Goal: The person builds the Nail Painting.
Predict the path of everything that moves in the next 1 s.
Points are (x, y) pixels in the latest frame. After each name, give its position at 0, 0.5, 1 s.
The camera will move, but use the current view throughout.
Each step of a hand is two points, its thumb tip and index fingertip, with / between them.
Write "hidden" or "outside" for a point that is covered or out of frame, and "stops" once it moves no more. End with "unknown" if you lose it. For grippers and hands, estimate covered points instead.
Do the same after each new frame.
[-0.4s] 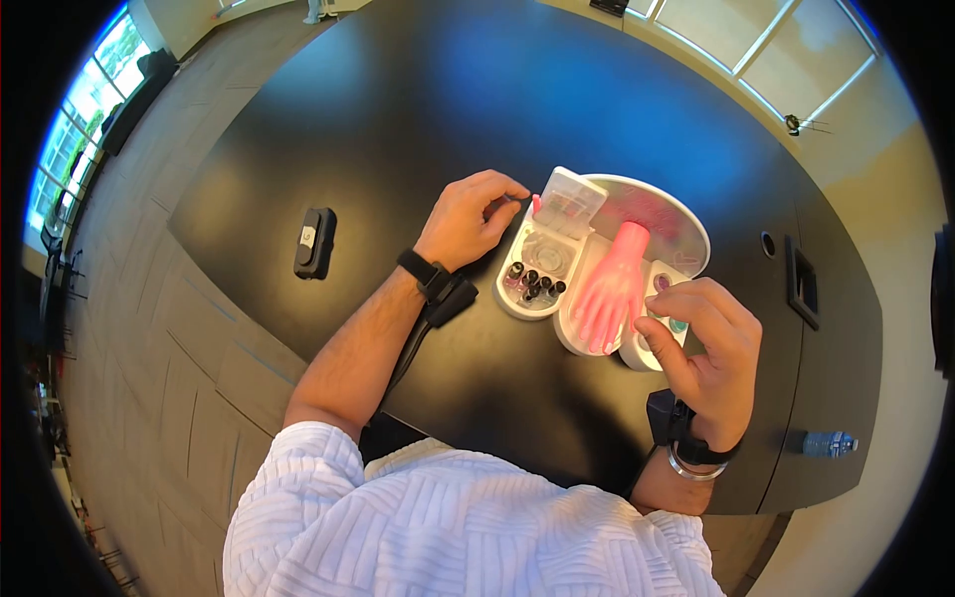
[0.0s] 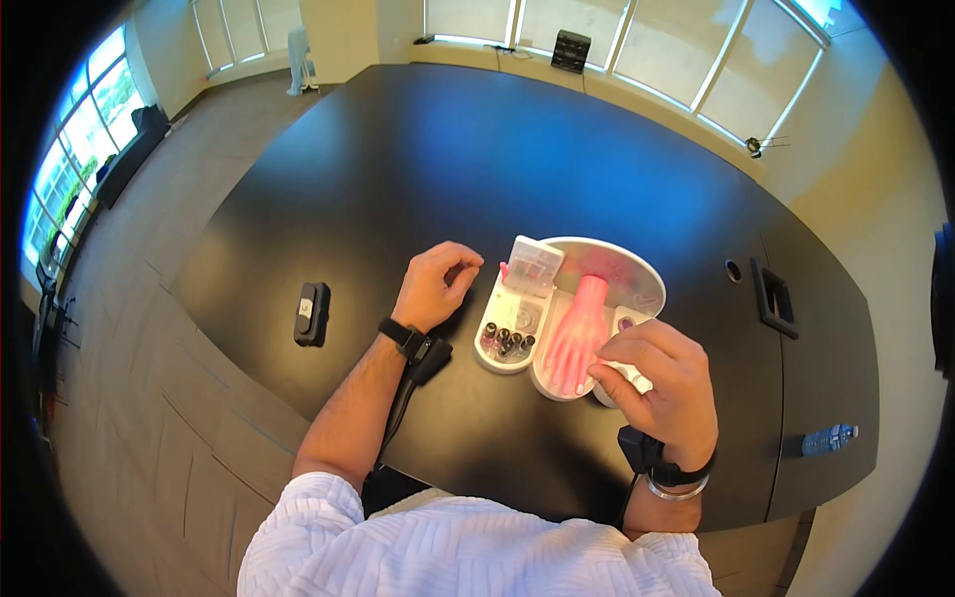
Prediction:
left hand: (473, 264)/(475, 257) (470, 316)/(473, 307) (482, 444)/(472, 434)
right hand: (594, 363)/(607, 354) (621, 440)/(640, 438) (643, 496)/(663, 497)

